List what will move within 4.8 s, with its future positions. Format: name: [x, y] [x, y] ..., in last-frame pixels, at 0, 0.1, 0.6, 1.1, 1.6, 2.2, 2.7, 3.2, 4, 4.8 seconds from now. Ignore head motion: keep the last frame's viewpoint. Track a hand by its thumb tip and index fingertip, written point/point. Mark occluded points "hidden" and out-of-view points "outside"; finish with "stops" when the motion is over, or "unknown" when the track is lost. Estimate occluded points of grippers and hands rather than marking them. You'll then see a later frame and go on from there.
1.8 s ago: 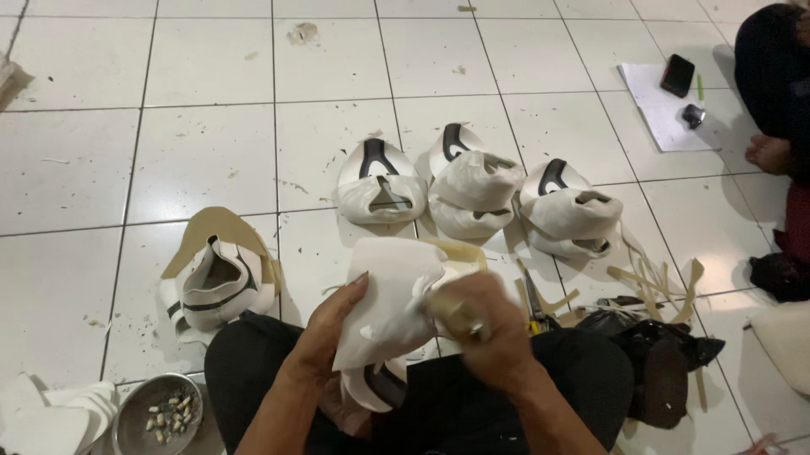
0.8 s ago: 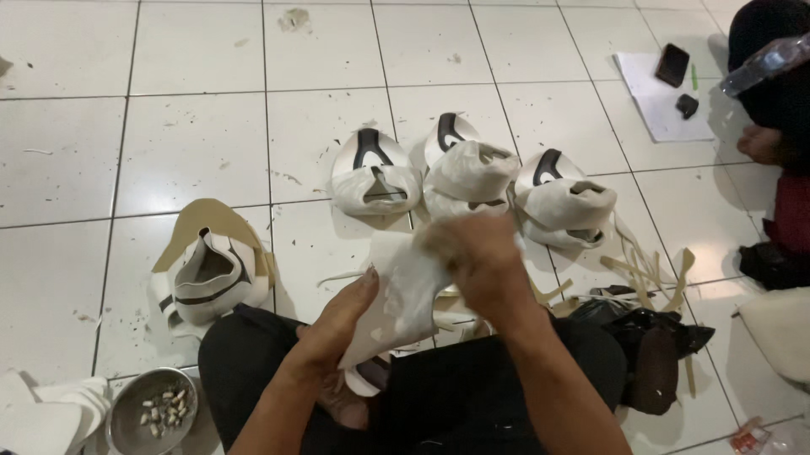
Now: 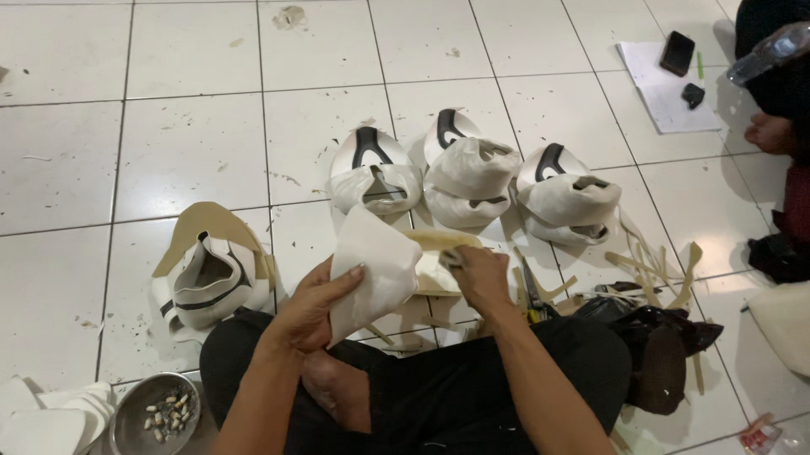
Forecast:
white shoe upper with black stripe and folded-over white lining: [375, 272] [375, 275] [384, 286] [391, 295] [393, 301] [387, 294] [355, 280] [361, 311] [373, 295] [390, 312]
folded tan foam glue applicator: [452, 258] [469, 253] [442, 316] [461, 307] [425, 319] [446, 325] [446, 261] [447, 254] [423, 334] [417, 293]
left hand: [364, 274]/[372, 261] [363, 271]/[375, 261] [366, 281]/[384, 268] [382, 297]/[393, 283] [384, 299]/[393, 290] [369, 291]/[377, 270] [333, 291]/[343, 269] [359, 301]/[364, 287] [362, 318]/[373, 289] [372, 296]/[387, 295]
right hand: [455, 276]/[453, 267] [458, 267]/[460, 255] [435, 329]/[434, 305] [449, 312]/[453, 294] [433, 315]/[425, 293] [428, 333]/[428, 312] [447, 274]/[448, 261] [454, 271]/[453, 260] [421, 349]/[410, 327] [424, 308]/[408, 280]

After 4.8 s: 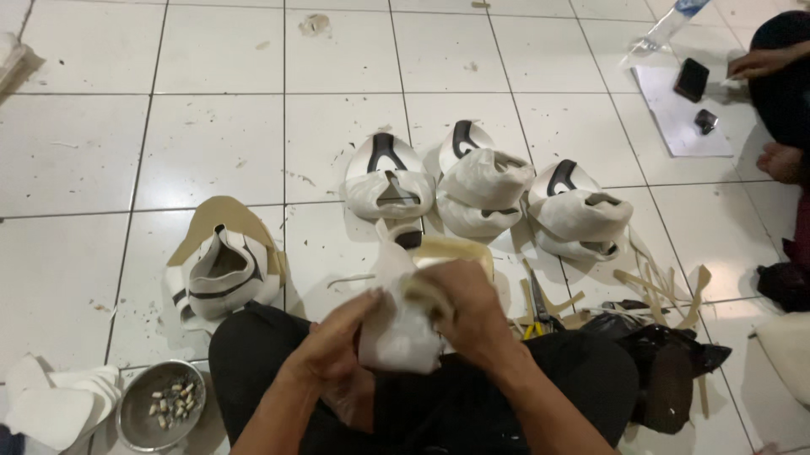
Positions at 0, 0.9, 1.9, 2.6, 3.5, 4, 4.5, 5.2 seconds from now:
white shoe upper with black stripe and folded-over white lining: [397, 313] [362, 276] [367, 280] [389, 285] [381, 265] [390, 271] [386, 267] [378, 271]
folded tan foam glue applicator: [427, 296] [464, 281] [476, 274] [449, 283] [401, 318] [432, 269] [422, 290] [416, 328]
left hand: [381, 297]/[396, 297] [346, 296]/[348, 274] [365, 319]/[363, 296] [384, 341]/[377, 318] [408, 342]/[409, 323] [397, 346]/[401, 309] [394, 346]/[394, 325] [359, 300]/[391, 290]
right hand: [433, 311]/[419, 283] [457, 296]/[463, 280] [467, 284]/[470, 270] [435, 294]/[441, 291] [386, 334]/[389, 318] [419, 287]/[420, 271] [422, 321]/[423, 282] [406, 342]/[404, 321]

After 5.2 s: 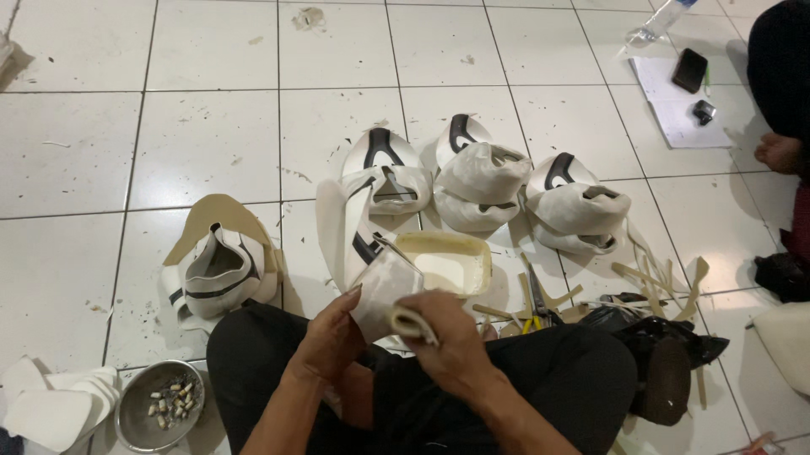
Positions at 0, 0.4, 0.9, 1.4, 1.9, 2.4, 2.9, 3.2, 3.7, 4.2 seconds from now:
white shoe upper with black stripe and folded-over white lining: [372, 268] [362, 280] [345, 243] [384, 142] [381, 157] stops
folded tan foam glue applicator: [411, 324] [464, 285] [510, 293] [494, 285] [483, 287] [484, 281] [488, 283] [489, 284] [436, 229] [415, 178]
left hand: [354, 297]/[386, 286] [331, 301]/[353, 288] [326, 262]/[325, 261] [355, 143]/[362, 142] [357, 168]/[330, 176] [350, 241]/[343, 236] [264, 287]/[276, 279] [243, 291]/[232, 277] [318, 271]/[312, 265] [327, 265]/[323, 265]
right hand: [402, 338]/[399, 317] [450, 296]/[446, 284] [504, 306]/[514, 285] [490, 297]/[494, 288] [481, 295]/[483, 287] [482, 294]/[485, 281] [487, 296]/[491, 284] [488, 297]/[495, 286] [429, 237]/[439, 229] [411, 183]/[416, 184]

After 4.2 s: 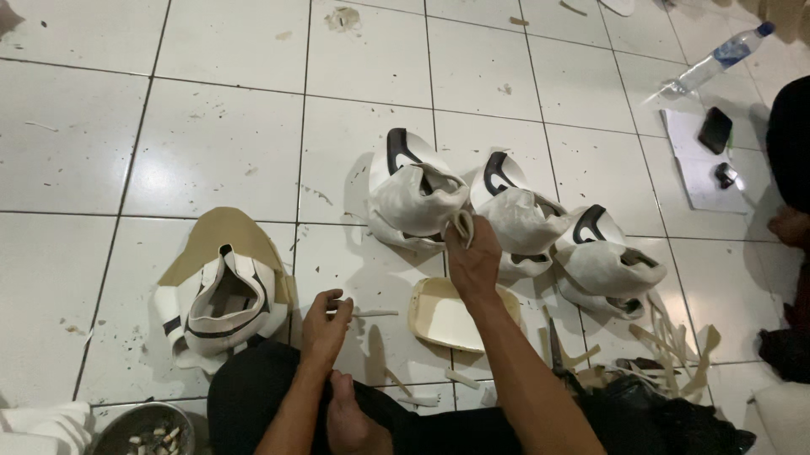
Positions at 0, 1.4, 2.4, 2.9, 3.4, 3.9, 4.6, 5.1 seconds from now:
folded tan foam glue applicator: [461, 227] [461, 252] [499, 354] [497, 353] [484, 374] [459, 365] [474, 386] [479, 389]
left hand: [350, 306]/[342, 301] [366, 321]/[357, 309] [357, 338]/[347, 316] [409, 397]/[383, 329] [485, 383]/[462, 358] [452, 378]/[447, 350] [459, 387]/[452, 372] [461, 410]/[462, 403]
right hand: [456, 232]/[461, 233] [446, 261]/[458, 262] [496, 369]/[503, 350] [493, 369]/[498, 356] [487, 385]/[493, 373] [527, 396]/[514, 366] [474, 405]/[481, 385] [481, 397]/[480, 371]

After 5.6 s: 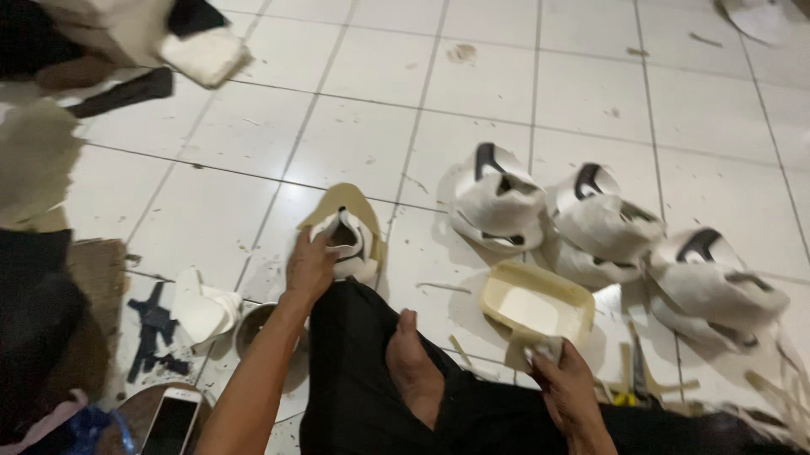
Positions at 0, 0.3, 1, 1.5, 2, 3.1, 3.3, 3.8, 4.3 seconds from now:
folded tan foam glue applicator: [534, 350] [544, 354] [561, 371] [599, 332] [578, 317] [536, 346] [537, 348] [528, 355] [575, 312]
white shoe upper with black stripes and tan toe: [344, 240] [351, 210] [507, 341] [445, 358] [446, 361] [495, 315] [499, 314] [507, 328] [445, 344]
left hand: [334, 259]/[331, 235] [334, 230]/[342, 229] [455, 344]/[449, 312] [450, 347]/[454, 340] [450, 350]/[449, 327] [512, 359]/[521, 337] [519, 366]/[522, 339] [504, 360]/[509, 360] [419, 333]/[417, 320]
right hand: [534, 359]/[538, 346] [544, 363]/[549, 357] [552, 389]/[569, 374] [587, 336]/[607, 335] [571, 324]/[578, 317] [529, 359]/[546, 360] [530, 356]/[549, 357] [515, 368]/[528, 359] [564, 324]/[571, 318]

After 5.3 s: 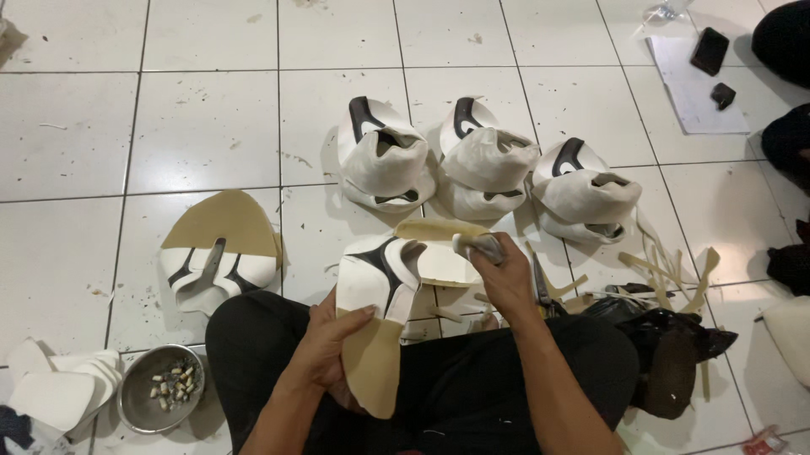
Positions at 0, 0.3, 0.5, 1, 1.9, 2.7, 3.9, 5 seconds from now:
folded tan foam glue applicator: [478, 246] [451, 292] [441, 293] [434, 322] [450, 274] [430, 316] [460, 256] [433, 295]
white shoe upper with black stripes and tan toe: [376, 316] [385, 314] [386, 323] [386, 323] [384, 333] [384, 330] [378, 334] [387, 340]
left hand: [375, 316]/[370, 292] [390, 325]/[380, 293] [387, 330]/[383, 295] [387, 330]/[386, 293] [385, 329]/[384, 291] [384, 341]/[388, 308] [369, 340]/[373, 315] [385, 351]/[397, 309]
right hand: [472, 256]/[476, 257] [449, 314]/[451, 292] [437, 313]/[438, 293] [426, 338]/[428, 319] [445, 290]/[451, 275] [434, 336]/[428, 318] [457, 265]/[467, 267] [427, 313]/[430, 296]

